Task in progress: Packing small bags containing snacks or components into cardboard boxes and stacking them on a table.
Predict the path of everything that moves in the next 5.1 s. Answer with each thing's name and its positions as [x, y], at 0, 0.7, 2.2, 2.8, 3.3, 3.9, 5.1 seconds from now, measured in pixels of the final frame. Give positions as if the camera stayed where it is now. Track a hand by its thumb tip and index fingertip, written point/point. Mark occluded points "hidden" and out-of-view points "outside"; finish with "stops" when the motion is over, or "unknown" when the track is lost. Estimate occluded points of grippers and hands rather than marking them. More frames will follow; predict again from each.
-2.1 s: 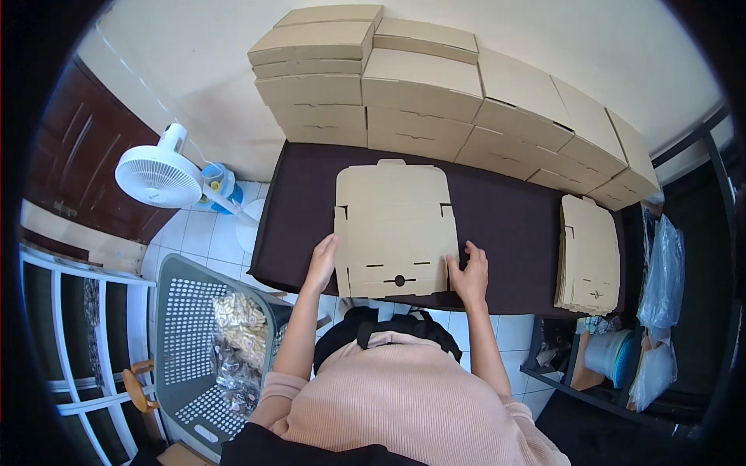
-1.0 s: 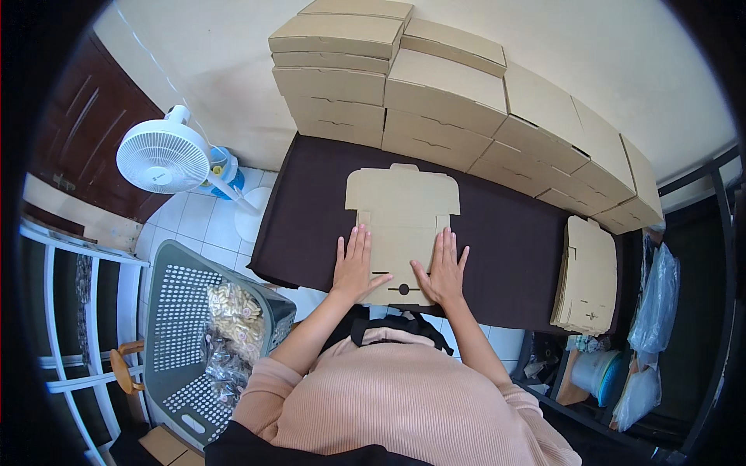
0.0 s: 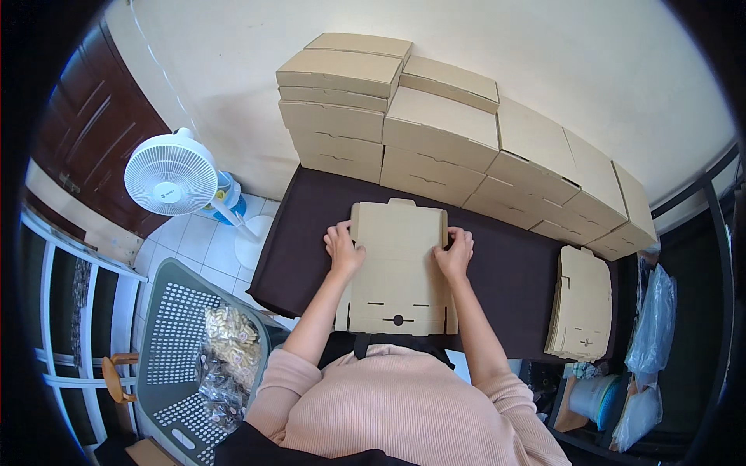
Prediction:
die-cut cardboard mailer box: [399, 273] [399, 271] [394, 294] [394, 295] [391, 285] [390, 292] [391, 283]
left hand: [363, 249]/[342, 222] [382, 254]/[367, 225] [351, 280]/[364, 251] [349, 277]/[364, 251] [348, 265]/[332, 236] [326, 260]/[318, 245] [401, 313]/[399, 280]
right hand: [436, 250]/[451, 231] [416, 255]/[435, 231] [446, 285]/[437, 260] [442, 291]/[438, 262] [436, 252]/[441, 247] [429, 298]/[432, 271] [432, 237]/[432, 226]

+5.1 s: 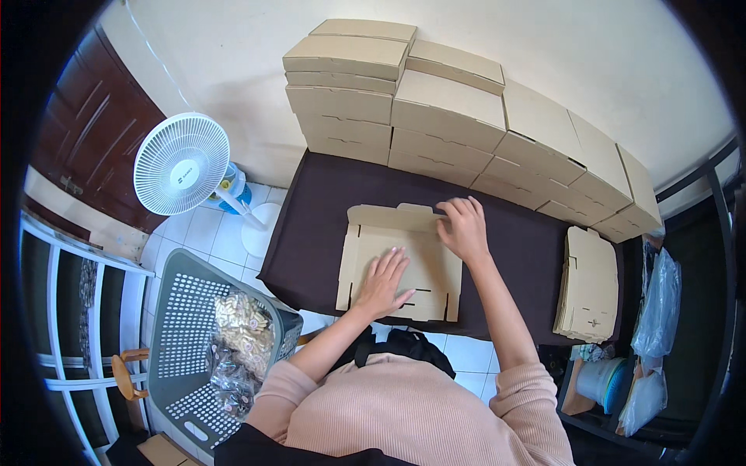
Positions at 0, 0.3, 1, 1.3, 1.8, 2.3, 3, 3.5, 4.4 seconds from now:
die-cut cardboard mailer box: [402, 263] [402, 264] [399, 271] [400, 272] [402, 275] [401, 276] [401, 276] [405, 262] [402, 241]
left hand: [412, 293]/[410, 260] [412, 289]/[404, 256] [416, 287]/[403, 254] [414, 294]/[408, 272] [394, 334]/[385, 311] unknown
right hand: [442, 216]/[442, 206] [432, 222]/[432, 214] [395, 233]/[411, 215] [397, 233]/[413, 245] [394, 281]/[409, 252] [393, 293]/[406, 253] [455, 273]/[470, 266] [454, 232]/[466, 223] [429, 302]/[434, 271]

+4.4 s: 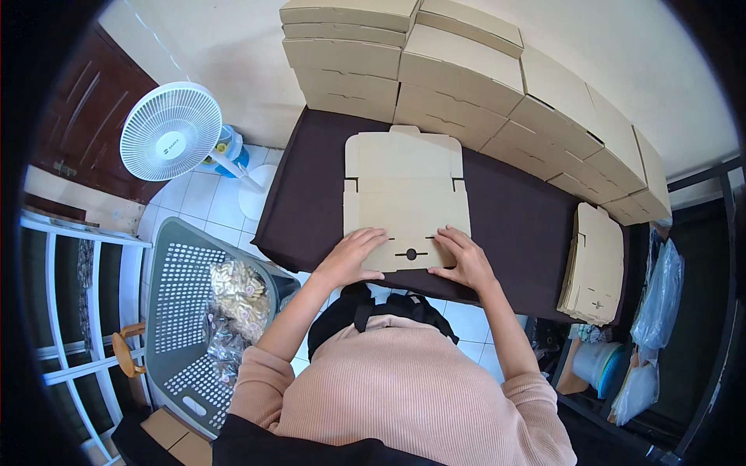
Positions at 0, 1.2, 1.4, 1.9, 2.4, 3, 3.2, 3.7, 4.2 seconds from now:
left hand: [380, 278]/[387, 240] [381, 243]/[381, 238] [381, 245]/[381, 237] [358, 263]/[336, 237] [366, 267]/[359, 234] [366, 235]/[367, 228] [361, 236]/[361, 230] [366, 262]/[360, 250] [362, 249]/[358, 245]
right hand: [432, 270]/[438, 237] [437, 243]/[433, 237] [433, 245]/[433, 237] [437, 270]/[453, 261] [443, 268]/[458, 238] [446, 241]/[447, 237] [445, 242]/[447, 240] [448, 243]/[449, 241] [440, 261]/[443, 250]

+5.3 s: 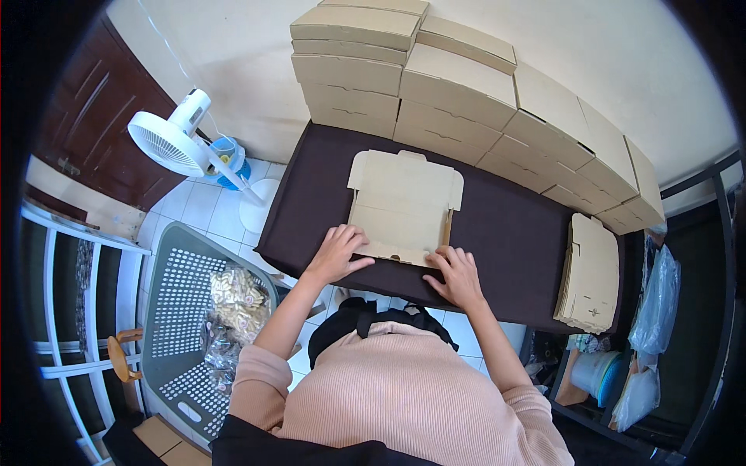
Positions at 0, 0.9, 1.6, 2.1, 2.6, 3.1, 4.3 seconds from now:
clear bag of dark snacks: hidden hidden hidden hidden hidden [225, 348] [268, 257]
left hand: [365, 255]/[364, 244] [375, 262]/[375, 257] [385, 264]/[376, 254] [382, 264]/[378, 256] [392, 263]/[387, 248] [239, 332]/[230, 337] [254, 310]/[230, 311]
right hand: [430, 274]/[433, 260] [421, 267]/[422, 262] [407, 265]/[413, 262] [414, 267]/[412, 260] [399, 257]/[397, 250] [414, 263]/[411, 255] [275, 265]/[275, 240]

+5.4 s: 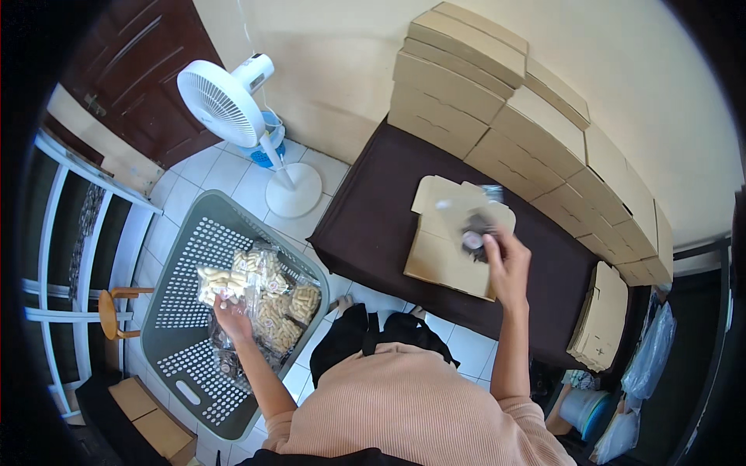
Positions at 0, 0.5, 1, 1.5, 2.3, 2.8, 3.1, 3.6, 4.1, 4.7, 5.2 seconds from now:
clear bag of dark snacks: [476, 230] [444, 241] [486, 233] [536, 238] [553, 262] [555, 271] [539, 252] [530, 210] [508, 228] [469, 261] [469, 269]
clear bag of pale stick snacks: [226, 290] [325, 246] [370, 246] [406, 230] [446, 257] [455, 249] [450, 254] [458, 255] [454, 258] [438, 259] [435, 257]
left hand: [214, 297]/[221, 290] [300, 250]/[305, 242] [348, 243]/[366, 230] [394, 232]/[391, 217] [435, 268]/[454, 226] [448, 276]/[463, 219] [433, 275]/[460, 230] [465, 258]/[467, 212] [458, 258]/[455, 237] [425, 257]/[437, 231] [424, 256]/[431, 237]
right hand: [491, 237]/[490, 225] [446, 239]/[458, 217] [483, 223]/[483, 216] [541, 223]/[532, 215] [567, 267]/[559, 258] [571, 281]/[564, 271] [550, 245]/[539, 242] [526, 210]/[512, 215] [520, 213]/[508, 219] [464, 232]/[459, 243] [453, 251]/[454, 256]

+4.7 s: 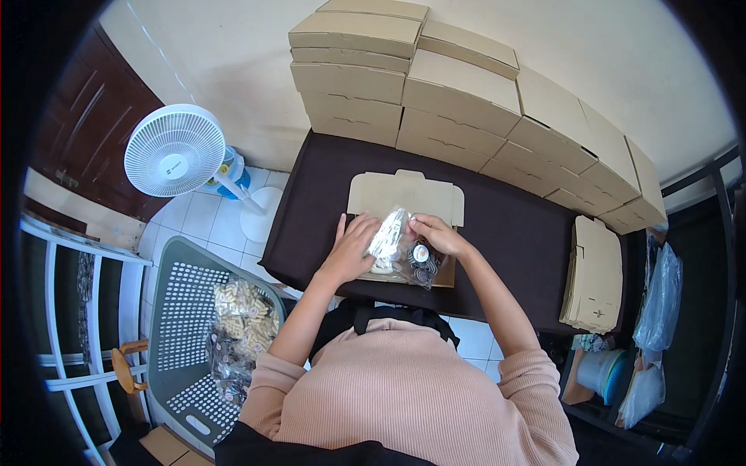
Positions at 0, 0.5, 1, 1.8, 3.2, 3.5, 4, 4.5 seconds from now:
die-cut cardboard mailer box: [403, 233] [403, 233] [403, 233] [404, 237] [405, 241] [405, 248] [406, 256] [405, 263]
clear bag of dark snacks: [409, 250] [415, 258] [421, 255] stops
left hand: [375, 254]/[380, 226] [374, 253]/[378, 233] [397, 260]/[398, 227] [345, 221]/[335, 214] [358, 233]/[349, 227] [353, 237]/[344, 239] [356, 239]/[355, 226] [356, 245]/[357, 232]
right hand: [409, 221]/[408, 233] [404, 242]/[408, 246] [423, 242]/[429, 224] [458, 234]/[460, 231] [447, 242]/[456, 230] [451, 240]/[455, 233] [457, 248]/[456, 242] [448, 271]/[459, 253]

